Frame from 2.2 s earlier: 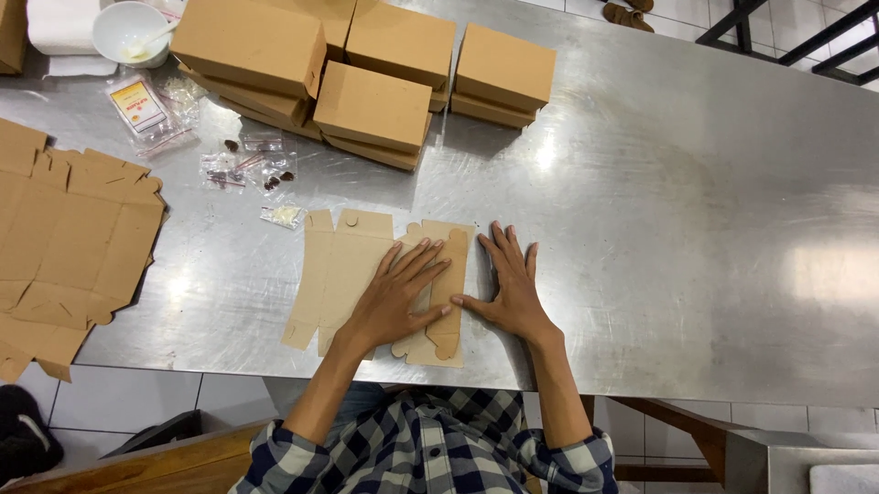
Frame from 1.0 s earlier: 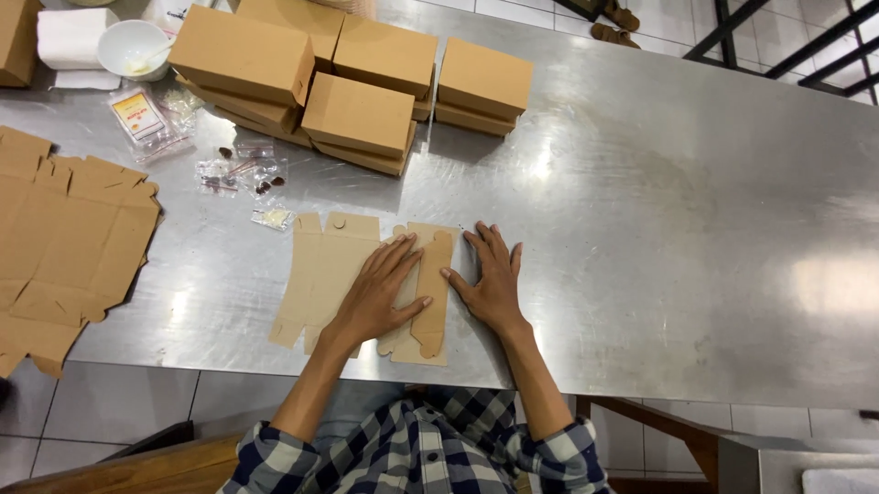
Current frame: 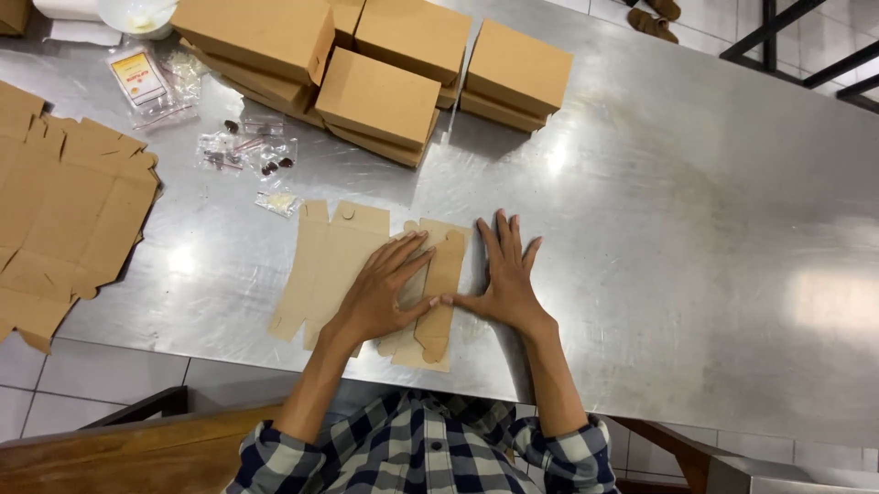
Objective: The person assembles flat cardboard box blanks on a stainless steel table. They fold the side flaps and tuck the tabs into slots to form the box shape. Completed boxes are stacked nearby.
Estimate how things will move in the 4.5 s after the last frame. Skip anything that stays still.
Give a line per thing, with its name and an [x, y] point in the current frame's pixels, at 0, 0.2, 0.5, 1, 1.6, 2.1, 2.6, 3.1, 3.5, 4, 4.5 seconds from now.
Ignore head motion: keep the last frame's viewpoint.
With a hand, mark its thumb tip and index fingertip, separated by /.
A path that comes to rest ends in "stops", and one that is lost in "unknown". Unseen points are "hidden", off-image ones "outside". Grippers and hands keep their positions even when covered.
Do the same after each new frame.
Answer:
flat cardboard box blank: [371, 284] [369, 283] [366, 281] [378, 284] [422, 272] [469, 245] stops
left hand: [436, 302]/[436, 251] [437, 304]/[438, 252] [456, 319]/[454, 256] [473, 345]/[476, 290] [480, 373]/[491, 318] [465, 318]/[454, 274] [469, 321]/[452, 268] [470, 320]/[452, 269] [458, 326]/[453, 286] [415, 338]/[398, 290] [406, 326]/[421, 287]
right hand: [443, 304]/[477, 219] [433, 333]/[469, 233] [454, 314]/[473, 261] [478, 270]/[493, 245] [516, 288]/[523, 280] [479, 337]/[487, 326] [469, 329]/[495, 278] [474, 310]/[498, 276] [470, 338]/[491, 281] [469, 334]/[490, 285] [470, 314]/[458, 290]

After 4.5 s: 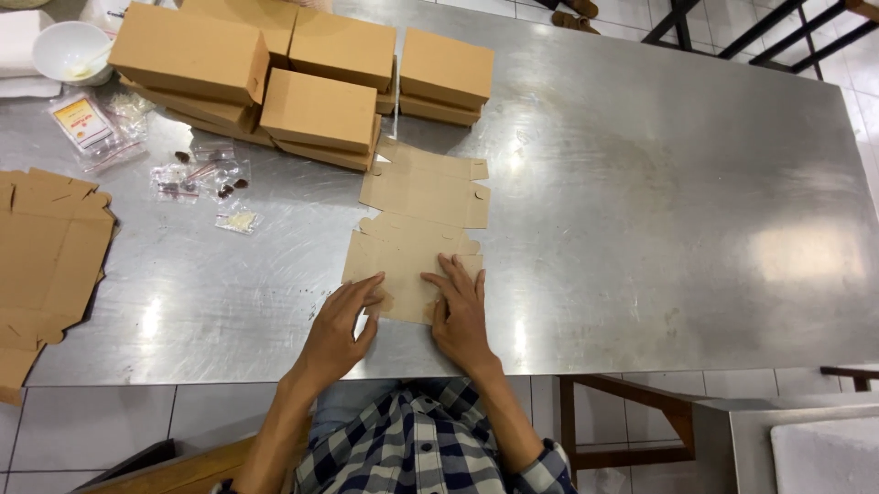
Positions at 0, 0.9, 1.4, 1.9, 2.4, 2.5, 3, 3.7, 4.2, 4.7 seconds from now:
left hand: [376, 315]/[384, 276] [371, 305]/[380, 252] [375, 294]/[382, 249] [372, 287]/[382, 260] [367, 304]/[382, 274] [368, 305]/[383, 275] [357, 304]/[376, 283] [405, 274]/[386, 264] [442, 317]/[437, 269] [450, 326]/[437, 272]
right hand: [437, 296]/[422, 275] [388, 306]/[415, 273] [387, 307]/[414, 273] [388, 307]/[415, 274] [441, 319]/[422, 286] [450, 322]/[423, 289] [456, 309]/[451, 299] [428, 303]/[437, 278] [444, 290]/[440, 278] [445, 280]/[462, 257]

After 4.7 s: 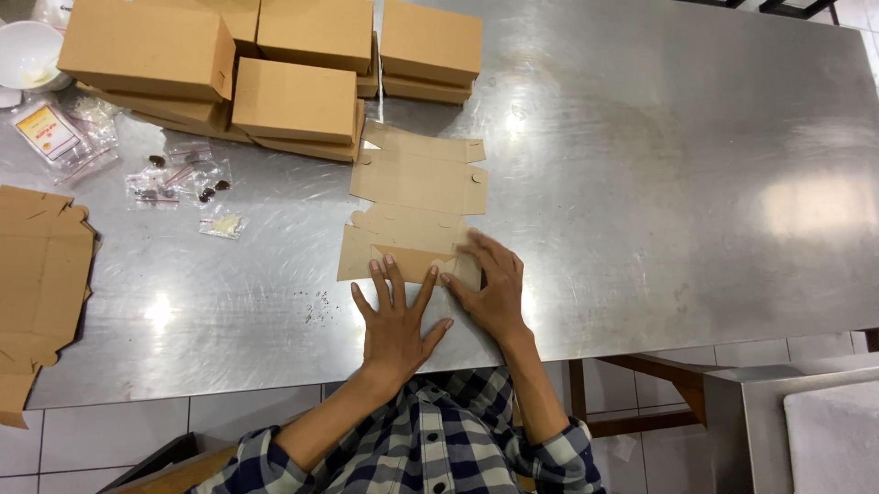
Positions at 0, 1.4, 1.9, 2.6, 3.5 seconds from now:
left hand: [451, 323]/[433, 268] [451, 320]/[434, 269] [449, 318]/[433, 268] [449, 317]/[432, 267] [374, 287]/[379, 251]
right hand: [443, 276]/[459, 251] [443, 279]/[466, 222] [447, 278]/[466, 223] [449, 272]/[469, 223] [417, 265]/[413, 229]

